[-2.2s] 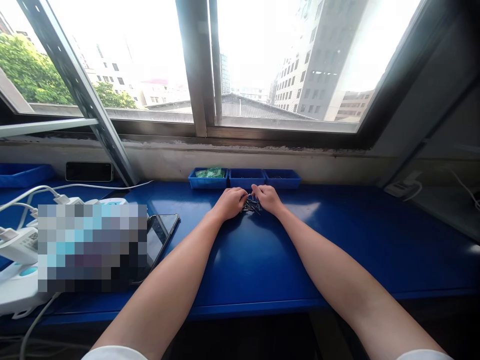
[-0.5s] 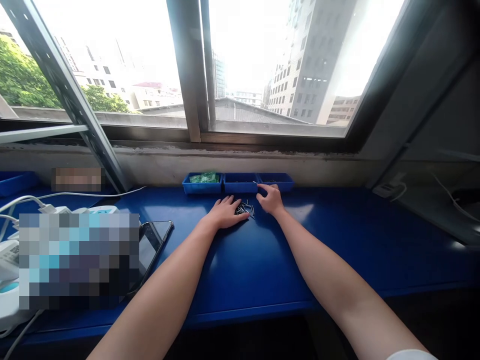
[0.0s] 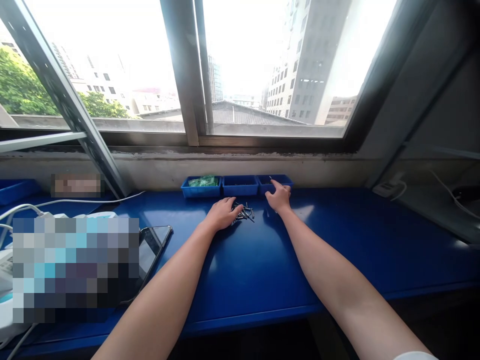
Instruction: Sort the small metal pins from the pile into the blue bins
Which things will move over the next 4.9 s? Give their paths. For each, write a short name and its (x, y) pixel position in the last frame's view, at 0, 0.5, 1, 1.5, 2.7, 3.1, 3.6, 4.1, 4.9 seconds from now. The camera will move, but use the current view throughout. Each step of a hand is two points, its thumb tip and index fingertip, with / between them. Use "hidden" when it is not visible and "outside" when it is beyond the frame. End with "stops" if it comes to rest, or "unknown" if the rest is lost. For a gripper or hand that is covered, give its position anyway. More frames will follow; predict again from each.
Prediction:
small metal pin: hidden hidden hidden (243, 201) (243, 199) (241, 200) (250, 184) (255, 182) hidden
left hand: (243, 206)/(236, 197) (226, 201)/(228, 203) (229, 200)/(231, 200) (242, 205)/(245, 205) (239, 198)/(241, 201) (235, 197)/(238, 200) (232, 195)/(232, 188) (229, 200)/(231, 198) (232, 202)/(233, 204)
right hand: (269, 192)/(270, 181) (252, 202)/(250, 203) (249, 202)/(249, 206) (244, 195)/(247, 205) (245, 190)/(247, 203) (257, 185)/(246, 198) (266, 180)/(254, 187) (256, 197)/(255, 186) (267, 197)/(272, 179)

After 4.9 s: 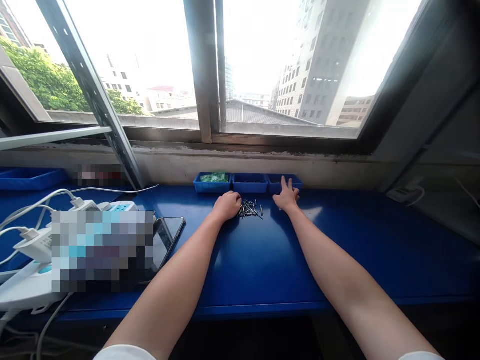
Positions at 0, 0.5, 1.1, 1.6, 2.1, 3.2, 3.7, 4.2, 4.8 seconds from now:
small metal pin: hidden hidden hidden hidden (251, 197) (249, 195) (253, 187) (262, 180) (260, 182)
left hand: (242, 198)/(242, 200) (254, 218)/(249, 198) unknown
right hand: (275, 195)/(282, 178) (262, 197)/(258, 195) (257, 201)/(254, 202) (259, 200)/(259, 202) (256, 195)/(254, 198) (254, 191)/(251, 195) (259, 195)/(254, 186) (263, 197)/(263, 181) (259, 199)/(261, 182)

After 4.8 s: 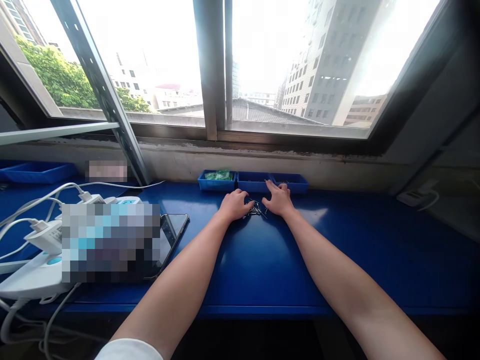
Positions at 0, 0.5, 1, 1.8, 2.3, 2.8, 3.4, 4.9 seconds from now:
small metal pin: hidden hidden hidden hidden (255, 195) (255, 197) (253, 196) (266, 183)
right hand: (264, 198)/(266, 181) (268, 195)/(271, 179) (265, 197)/(268, 181) (260, 200)/(260, 203) (263, 195)/(255, 194) (257, 196)/(257, 196) (255, 196)/(253, 194) (265, 190)/(265, 183)

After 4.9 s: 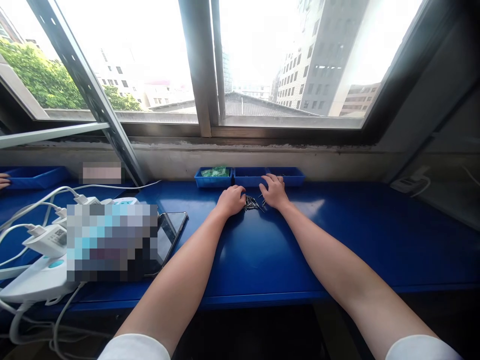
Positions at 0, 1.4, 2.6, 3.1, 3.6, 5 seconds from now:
left hand: (245, 194)/(246, 192) (244, 193)/(249, 193) (248, 189)/(249, 190) (249, 190)/(246, 183) (247, 193)/(245, 186) (253, 195)/(256, 192)
right hand: (261, 184)/(261, 177) (260, 186)/(253, 186) (251, 188)/(250, 187) (256, 186)/(254, 179) (262, 190)/(264, 171) (251, 189)/(256, 188)

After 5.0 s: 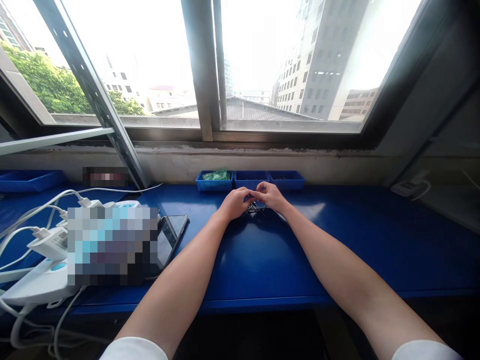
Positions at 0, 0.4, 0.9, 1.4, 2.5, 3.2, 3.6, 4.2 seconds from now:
small metal pin: (253, 193) (251, 194) (251, 193) (250, 193) (250, 192) (250, 188) (263, 177) (266, 178)
left hand: (254, 199)/(257, 196) (252, 195)/(253, 196) (251, 194)/(252, 194) (249, 193)/(251, 194) (250, 194)/(250, 193) (249, 192)/(248, 186) (245, 195)/(240, 186) (258, 207)/(252, 197)
right hand: (252, 193)/(257, 192) (253, 192)/(254, 193) (255, 194)/(253, 191) (256, 194)/(251, 192) (257, 195)/(251, 191) (258, 193)/(252, 186) (262, 195)/(264, 176) (262, 196)/(265, 179)

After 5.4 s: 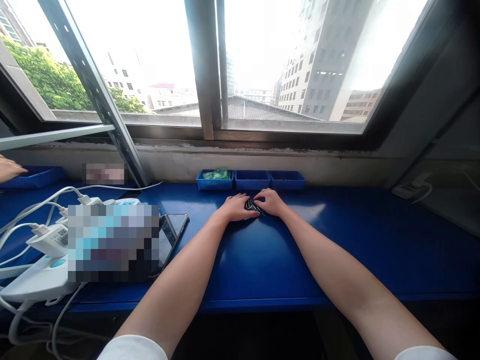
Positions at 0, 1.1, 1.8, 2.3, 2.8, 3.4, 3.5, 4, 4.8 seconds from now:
small metal pin: hidden (254, 193) (251, 193) (271, 178) hidden hidden hidden hidden hidden
left hand: (257, 213)/(253, 199) (250, 194)/(252, 195) (248, 193)/(249, 196) (246, 193)/(244, 186) (245, 195)/(244, 188) (258, 215)/(249, 192) (257, 214)/(249, 193) (257, 212)/(251, 196) (247, 194)/(250, 197)
right hand: (255, 201)/(252, 201) (260, 191)/(260, 196) (256, 196)/(255, 193) (274, 186)/(271, 179) (285, 188)/(290, 172) (271, 189)/(270, 190) (263, 196)/(265, 199) (258, 197)/(261, 200) (255, 197)/(253, 196)

